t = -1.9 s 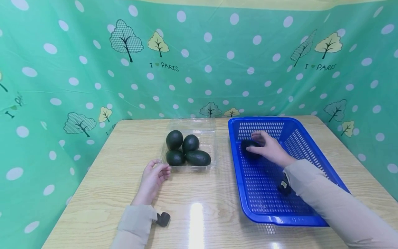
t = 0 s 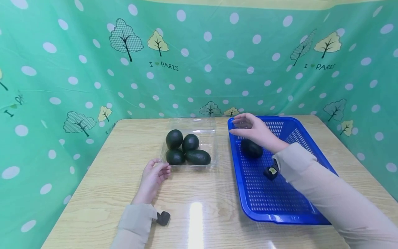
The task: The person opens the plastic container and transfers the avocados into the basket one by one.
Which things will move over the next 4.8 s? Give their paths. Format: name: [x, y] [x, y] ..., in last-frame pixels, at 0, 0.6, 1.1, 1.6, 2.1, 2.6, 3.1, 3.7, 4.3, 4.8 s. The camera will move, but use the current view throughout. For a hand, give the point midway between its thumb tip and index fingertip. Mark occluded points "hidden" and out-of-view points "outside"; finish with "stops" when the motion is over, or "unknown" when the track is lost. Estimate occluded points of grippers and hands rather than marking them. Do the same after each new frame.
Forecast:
right hand: [231, 125] [223, 120] [213, 122] [202, 127] [194, 132] [191, 138] [189, 145] [192, 152] [192, 156] [192, 157]

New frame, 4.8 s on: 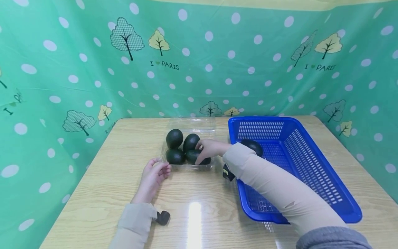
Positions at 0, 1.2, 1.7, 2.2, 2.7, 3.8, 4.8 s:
dark green avocado: [198, 158] [197, 153] [195, 150] [194, 144] [197, 139] [215, 131] [231, 128]
right hand: [193, 157] [190, 150] [189, 146] [188, 140] [192, 135] [212, 126] [229, 123]

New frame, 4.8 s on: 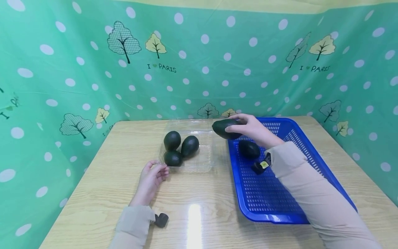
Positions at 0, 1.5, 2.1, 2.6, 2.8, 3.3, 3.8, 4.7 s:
dark green avocado: [228, 129] [249, 131] [256, 130] [257, 134] [258, 135] [260, 137] [259, 140] [256, 144]
right hand: [226, 124] [247, 127] [253, 127] [255, 130] [256, 131] [258, 135] [258, 137] [255, 143]

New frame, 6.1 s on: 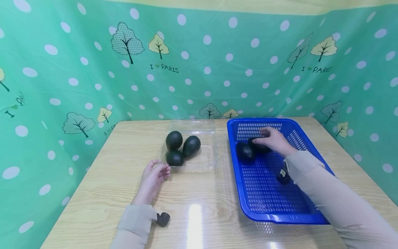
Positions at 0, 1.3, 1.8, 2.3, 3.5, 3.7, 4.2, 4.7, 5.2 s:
right hand: [255, 135] [235, 118] [222, 118] [209, 119] [188, 132] [187, 134] [188, 136] [188, 137] [188, 140]

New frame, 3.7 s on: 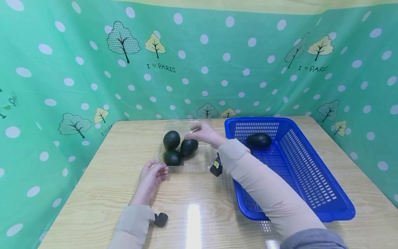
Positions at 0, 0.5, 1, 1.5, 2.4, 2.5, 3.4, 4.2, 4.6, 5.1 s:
dark green avocado: [189, 147] [189, 147] [189, 147] [189, 146] [189, 147] [189, 147] [190, 145] [193, 140] [196, 138] [198, 135]
right hand: [184, 134] [185, 136] [186, 137] [185, 140] [186, 144] [186, 144] [185, 142] [188, 137] [190, 134] [193, 131]

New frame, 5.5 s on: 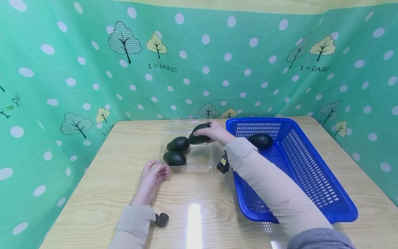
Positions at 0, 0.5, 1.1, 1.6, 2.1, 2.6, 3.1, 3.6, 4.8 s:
dark green avocado: [201, 133] [209, 129] [217, 128] [222, 130] [228, 134] [234, 137] [241, 140] [247, 144] [257, 155]
right hand: [197, 128] [206, 124] [215, 123] [222, 126] [228, 128] [234, 132] [242, 135] [248, 138] [257, 149]

